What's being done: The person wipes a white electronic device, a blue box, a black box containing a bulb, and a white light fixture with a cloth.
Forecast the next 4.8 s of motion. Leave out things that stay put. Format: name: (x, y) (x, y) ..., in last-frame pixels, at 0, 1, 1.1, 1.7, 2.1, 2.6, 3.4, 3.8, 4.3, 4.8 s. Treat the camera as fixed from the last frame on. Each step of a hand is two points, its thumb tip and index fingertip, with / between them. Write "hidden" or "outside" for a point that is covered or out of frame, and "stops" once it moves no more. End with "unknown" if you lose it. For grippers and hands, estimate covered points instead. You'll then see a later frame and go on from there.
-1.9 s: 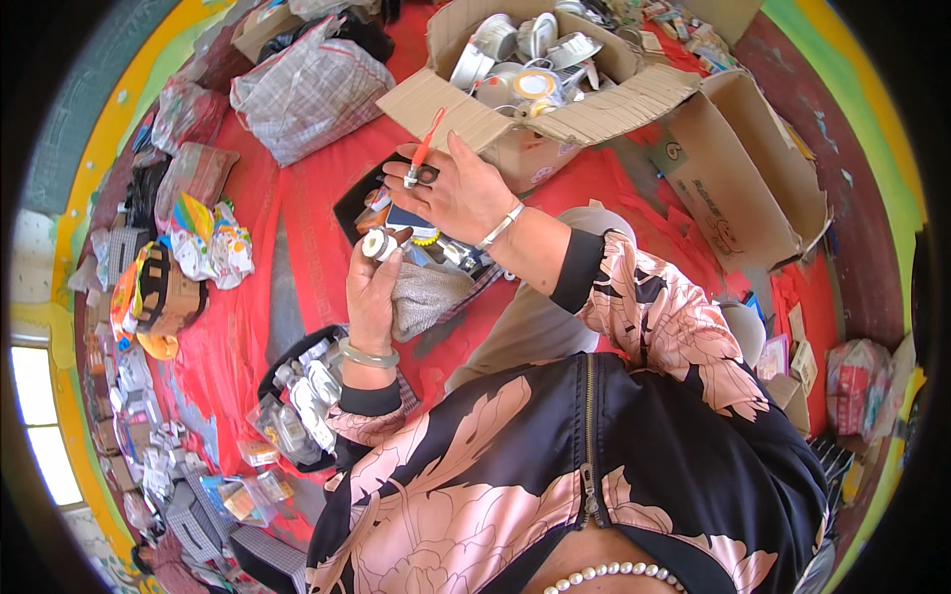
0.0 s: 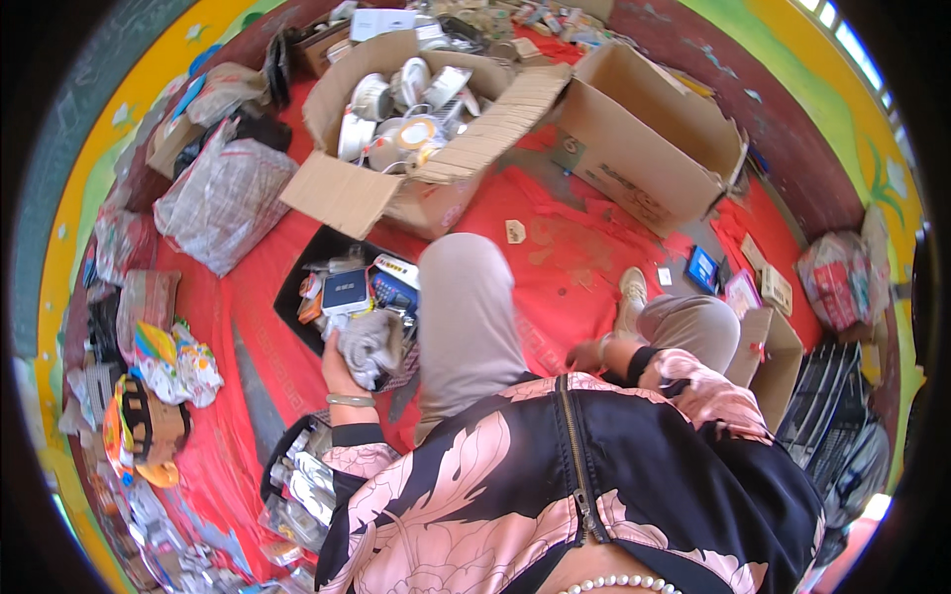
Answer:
grey cloth: (371, 347) (507, 140) (528, 125) (541, 151) (549, 180) (561, 162) (527, 157) (511, 139) (488, 113) (459, 84)
cardboard box of light fixtures: (416, 134) (416, 134) (416, 134) (416, 134) (416, 134) (416, 134) (416, 134) (417, 133) (426, 122) (430, 100)
small folding stool: hidden (527, 386) (531, 399) (544, 393) (580, 350) hidden hidden hidden hidden hidden
left hand: (334, 329)/(351, 318) (477, 132)/(480, 115) (515, 133)/(496, 102) (514, 128)/(521, 144) (536, 150)/(538, 158) (559, 126)/(552, 125) (515, 125)/(506, 122) (472, 167)/(460, 158) (422, 189)/(417, 190) (427, 63)/(414, 62)
right hand: (577, 365)/(572, 361) (567, 400)/(565, 395) (565, 407)/(563, 404) (551, 430)/(550, 427) (554, 379)/(549, 376) (565, 259)/(562, 262) (555, 190)/(550, 190) (535, 102)/(519, 95) (534, 128)/(534, 130) (514, 96)/(471, 83)

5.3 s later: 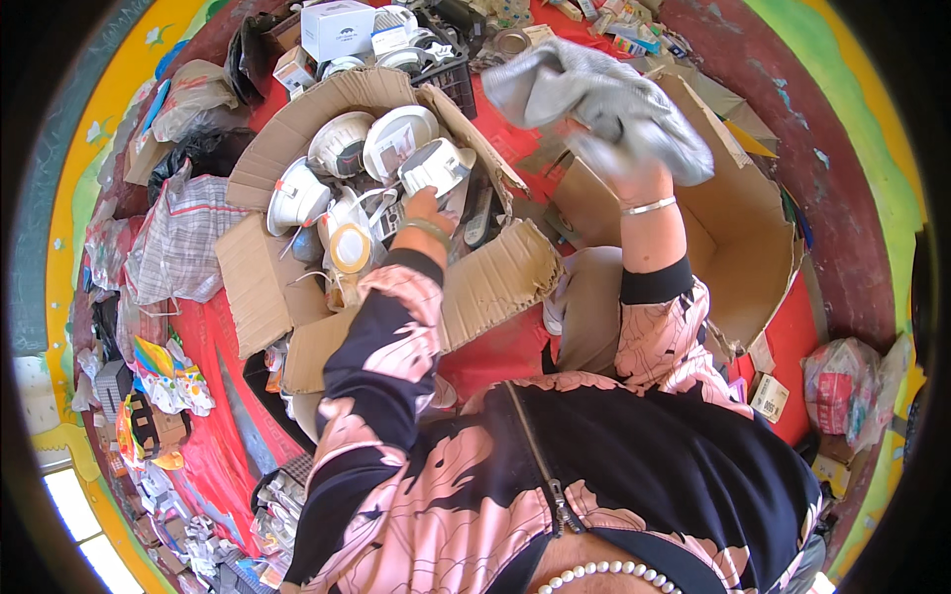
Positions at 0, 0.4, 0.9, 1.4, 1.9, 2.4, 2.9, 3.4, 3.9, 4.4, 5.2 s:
grey cloth: (602, 107) (591, 133) (626, 128) (364, 397) (428, 224) (322, 425) (412, 342) (348, 407) (355, 422) (324, 343) (404, 267)
white round light fixture with grey back: (432, 166) (435, 168) (418, 165) (303, 294) (377, 363) (329, 386) (362, 374) (412, 402) (422, 407) (381, 390) (346, 390)
left hand: (428, 191)/(436, 192) (429, 183)/(421, 171) (402, 215)/(395, 177) (330, 396)/(344, 345) (363, 452)/(338, 399) (354, 453)/(325, 410) (333, 456)/(319, 418) (347, 444)/(341, 419) (350, 442)/(350, 418) (313, 442)/(308, 420) (286, 450)/(281, 426)
right hand: (606, 111)/(594, 88) (603, 194)/(604, 163) (593, 118)/(603, 84) (363, 366)/(311, 301) (455, 165)/(468, 146) (349, 434)/(288, 429) (405, 338)/(389, 275) (372, 397)/(348, 389) (368, 408)/(344, 406) (349, 345)/(315, 339) (380, 253)/(363, 232)

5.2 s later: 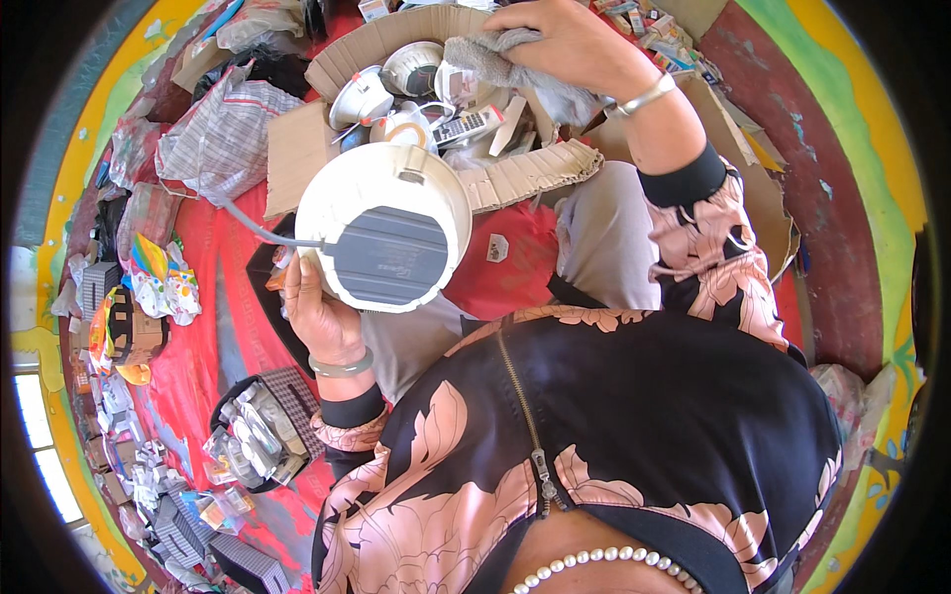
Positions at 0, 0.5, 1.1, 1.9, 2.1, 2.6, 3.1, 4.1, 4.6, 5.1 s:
grey cloth: (513, 71) (505, 186) (464, 154) (395, 154) (470, 143) (406, 190) (387, 156) (426, 149) (482, 69) (379, 128)
white round light fixture with grey back: (385, 227) (401, 218) (451, 226) (431, 231) (390, 208) (421, 234) (417, 218) (408, 217) (401, 202) (396, 221)
left hand: (304, 263)/(308, 238) (323, 263)/(325, 231) (395, 209)/(407, 195) (338, 221)/(358, 190) (310, 236)/(327, 202) (339, 231)/(360, 200) (324, 225)/(343, 192) (345, 213)/(365, 186) (331, 229)/(347, 201) (317, 242)/(341, 212)
right hand: (504, 51)/(491, 43) (465, 151)/(457, 136) (460, 159)/(446, 133) (441, 130)/(410, 119) (493, 137)/(474, 132) (455, 182)/(409, 186) (423, 144)/(382, 122) (436, 209)/(431, 205) (504, 84)/(481, 70) (423, 130)/(392, 135)

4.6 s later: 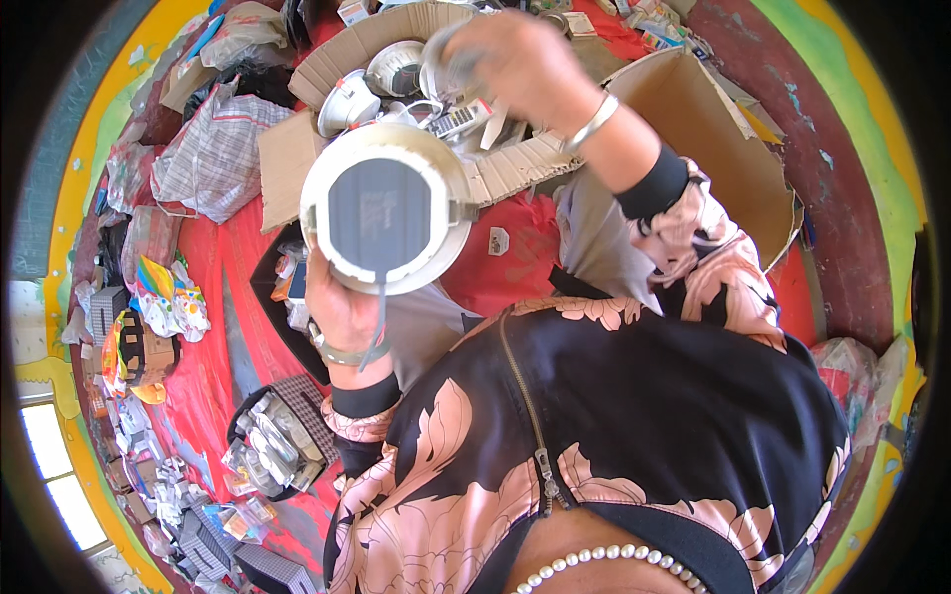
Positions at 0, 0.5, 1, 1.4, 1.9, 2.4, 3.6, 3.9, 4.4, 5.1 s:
grey cloth: (450, 67) (353, 138) (540, 96) (315, 161) (499, 66) (485, 69) (497, 76) (415, 121) (443, 167) (480, 129)
white round light fixture with grey back: (386, 208) (384, 227) (332, 224) (346, 238) (319, 208) (318, 202) (309, 175) (335, 163) (396, 120) (424, 146)
left hand: (320, 242)/(333, 212) (308, 256)/(328, 224) (282, 280)/(291, 246) (292, 275)/(303, 241) (286, 252)/(294, 225) (294, 238)/(300, 213) (265, 223)/(274, 189) (286, 206)/(297, 171) (341, 164)/(359, 130) (437, 182)/(425, 138)
right hand: (474, 79)/(450, 68) (397, 135)/(367, 144) (511, 75)/(485, 70) (355, 147)/(321, 117) (503, 33)/(485, 11) (493, 54)/(464, 30) (512, 69)/(489, 46) (438, 158)/(408, 136) (455, 227)/(422, 205) (477, 196)/(444, 117)

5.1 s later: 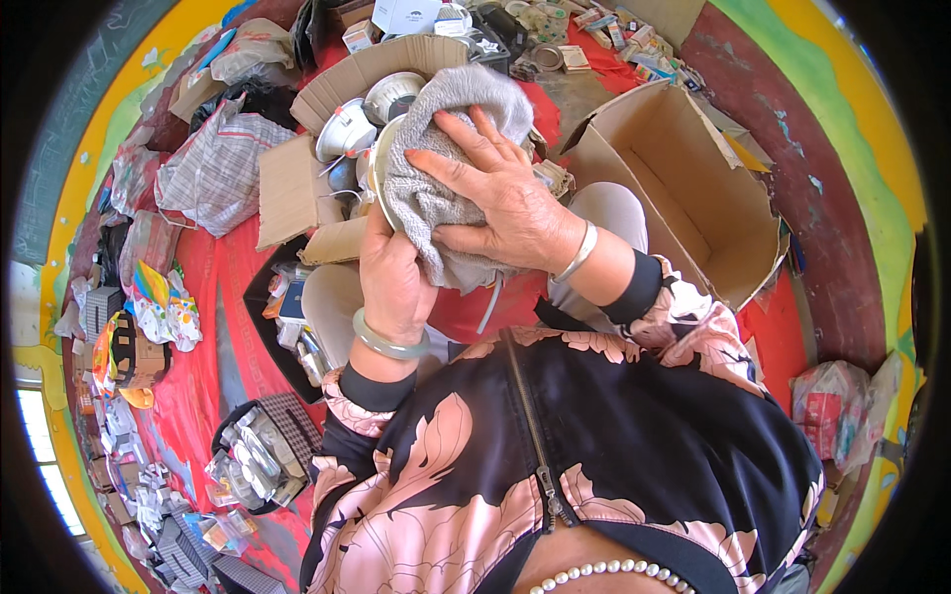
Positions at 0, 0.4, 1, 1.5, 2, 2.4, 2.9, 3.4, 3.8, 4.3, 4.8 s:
grey cloth: (453, 163) (444, 194) (432, 214) (476, 155) (480, 189) (497, 201) (498, 161) (449, 187) (469, 160) (378, 185) (502, 115)
white round light fixture with grey back: (404, 178) (418, 212) (384, 214) (436, 223) (450, 250) (455, 247) (423, 172) (404, 182) (409, 207) (471, 176) (432, 208)
left hand: (414, 212)/(406, 170) (402, 231)/(403, 192) (361, 239)/(372, 208) (384, 242)/(391, 213) (399, 237)/(417, 220) (378, 222)/(389, 206) (289, 261)/(293, 243) (359, 223)/(390, 186) (396, 250)/(387, 202) (427, 278)/(396, 218) (396, 256)/(388, 209)
right hand: (450, 227)/(420, 152) (441, 149)/(436, 120) (450, 190)/(436, 145) (477, 120)/(488, 114) (442, 197)/(428, 159) (476, 191)/(456, 167) (505, 211)/(492, 179) (460, 260)/(436, 245) (470, 148)/(472, 108) (389, 261)/(349, 218) (523, 87)/(530, 75)

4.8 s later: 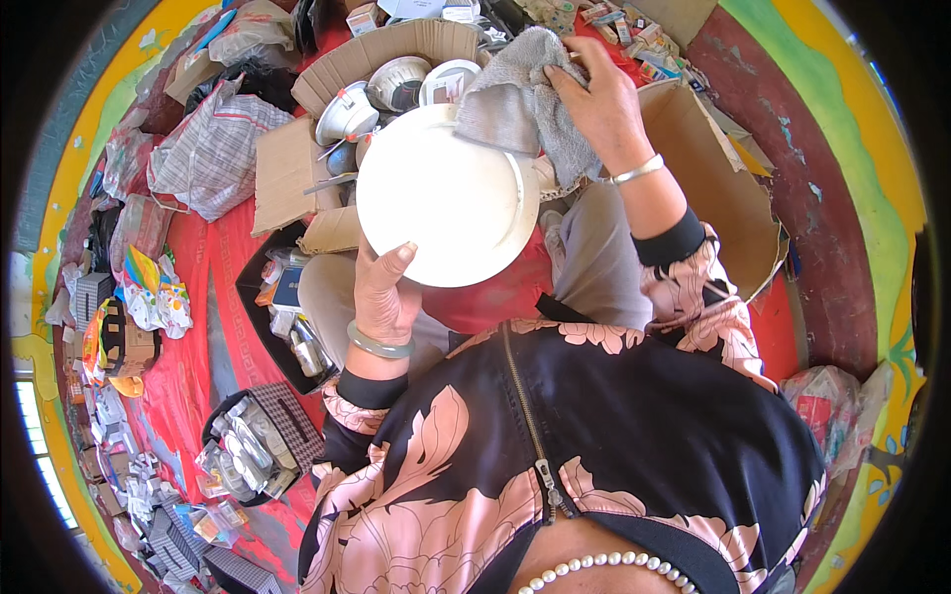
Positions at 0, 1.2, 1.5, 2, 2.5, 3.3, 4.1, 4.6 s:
grey cloth: (523, 104) (477, 171) (457, 196) (518, 134) (451, 193) (483, 132) (511, 196) (494, 194)
white round light fixture with grey back: (447, 196) (448, 187) (426, 189) (397, 182) (404, 168) (469, 213) (438, 217) (415, 173)
left hand: (409, 245)/(398, 195) (348, 215)/(387, 179) (328, 219)/(374, 185) (309, 208)/(337, 170) (310, 206)/(347, 170) (427, 227)/(420, 192) (361, 206)/(381, 166) (411, 206)/(387, 176)
right hand: (547, 78)/(553, 66) (415, 187)/(393, 175) (455, 273)/(447, 273) (562, 99)/(508, 71) (438, 282)/(388, 267) (426, 195)/(388, 143) (492, 141)/(481, 116) (502, 135)/(496, 126)

